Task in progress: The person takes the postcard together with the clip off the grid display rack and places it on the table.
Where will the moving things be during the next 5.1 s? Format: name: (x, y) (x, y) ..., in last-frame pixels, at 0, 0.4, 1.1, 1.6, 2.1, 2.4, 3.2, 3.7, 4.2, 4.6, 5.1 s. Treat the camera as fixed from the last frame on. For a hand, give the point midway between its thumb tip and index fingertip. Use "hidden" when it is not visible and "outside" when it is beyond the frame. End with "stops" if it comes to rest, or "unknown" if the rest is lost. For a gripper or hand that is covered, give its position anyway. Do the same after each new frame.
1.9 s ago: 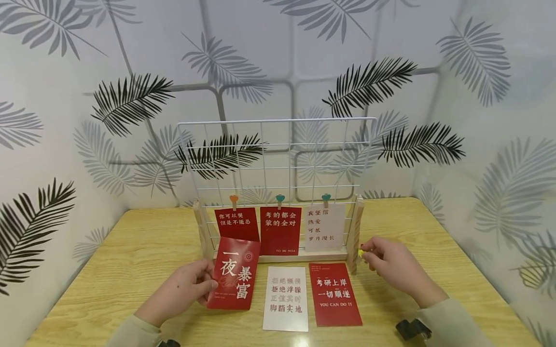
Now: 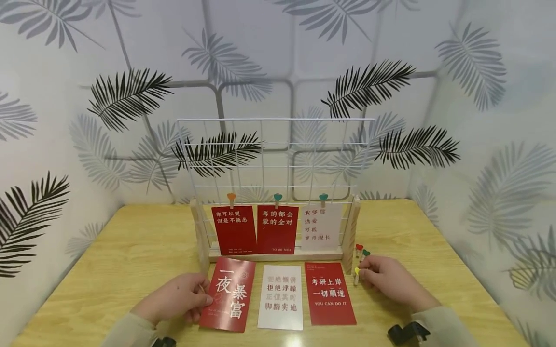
left hand: (218, 288) (217, 289) (218, 287) (226, 275) (230, 266) (234, 263) (244, 258) (249, 255) (255, 253) (260, 250) (270, 249)
right hand: (353, 264) (353, 265) (351, 263) (351, 254) (349, 246) (346, 243) (343, 233) (339, 225) (340, 216) (335, 213) (331, 210)

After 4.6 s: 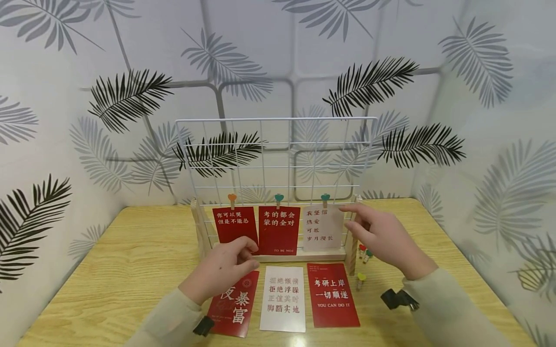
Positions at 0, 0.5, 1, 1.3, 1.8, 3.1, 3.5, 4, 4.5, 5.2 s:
left hand: (261, 252) (271, 250) (276, 245) (281, 243) (287, 240) (300, 230) (303, 228) (305, 228) stops
right hand: (338, 213) (333, 210) (332, 203) (331, 202) (326, 198) (322, 196) (321, 195) stops

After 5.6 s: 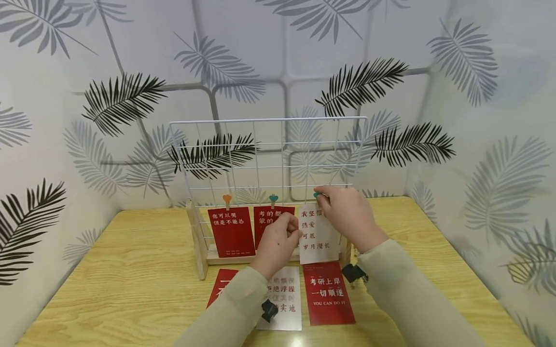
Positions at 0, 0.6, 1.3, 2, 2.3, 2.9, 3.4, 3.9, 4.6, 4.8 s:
white postcard with red handwriting 我坚信热爱可抵岁月漫长: (320, 233) (317, 232) (316, 233) (316, 234) (315, 234) (313, 234) (311, 235) (311, 237) stops
wooden clip with teal top: (317, 198) (317, 199) (319, 200) (320, 202) (321, 201) (320, 199) (324, 199) (332, 197) (339, 199) (340, 200)
left hand: (301, 224) (300, 224) (299, 224) (299, 223) (298, 224) (295, 224) (293, 224) (293, 226) (290, 228) (288, 229)
right hand: (314, 191) (315, 193) (318, 195) (319, 197) (319, 197) (320, 193) (323, 193) (331, 193) (337, 194) (339, 195)

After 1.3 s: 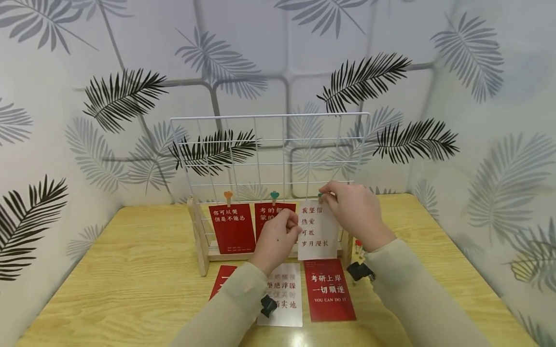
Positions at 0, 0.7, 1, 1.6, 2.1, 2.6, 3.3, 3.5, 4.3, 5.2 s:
white postcard with red handwriting 我坚信热爱可抵岁月漫长: (317, 230) (317, 231) (316, 231) (314, 231) (312, 232) (312, 234) (310, 236) (308, 236) (295, 242) (287, 244)
wooden clip with teal top: (321, 197) (321, 199) (322, 198) (322, 196) (325, 196) (333, 194) (341, 196) (342, 197) (348, 202) (355, 210)
left hand: (300, 221) (300, 220) (299, 221) (297, 221) (294, 221) (294, 222) (291, 225) (289, 226) (277, 231) (269, 233)
right hand: (319, 192) (320, 194) (321, 194) (321, 190) (324, 190) (332, 189) (339, 191) (340, 192) (345, 200) (350, 208)

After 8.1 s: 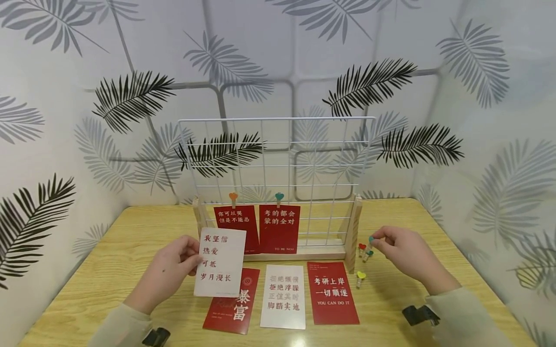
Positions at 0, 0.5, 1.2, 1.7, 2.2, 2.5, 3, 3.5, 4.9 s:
white postcard with red handwriting 我坚信热爱可抵岁月漫长: (220, 262) (212, 266) (200, 270) (194, 272) (191, 279) (186, 279) (182, 298) (178, 308) (185, 312)
wooden clip with teal top: (371, 242) (374, 248) (376, 255) (376, 259) (378, 261) (379, 263) (378, 263) (378, 264) (378, 268)
left hand: (210, 247) (202, 251) (191, 255) (185, 258) (184, 265) (179, 265) (177, 279) (175, 282) (189, 266)
right hand: (365, 235) (367, 241) (369, 248) (370, 251) (371, 253) (371, 253) (371, 254) (371, 254) (367, 243)

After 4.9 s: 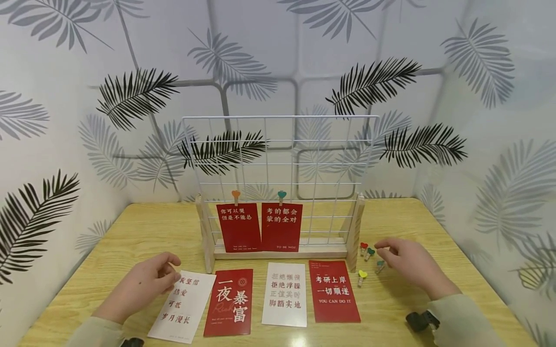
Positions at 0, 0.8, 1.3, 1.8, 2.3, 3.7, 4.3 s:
left hand: (191, 263) (206, 254) (213, 249) (220, 246) (229, 242) (248, 234) (254, 229)
right hand: (369, 242) (357, 241) (350, 240) (341, 238) (335, 234) (311, 222) (298, 213)

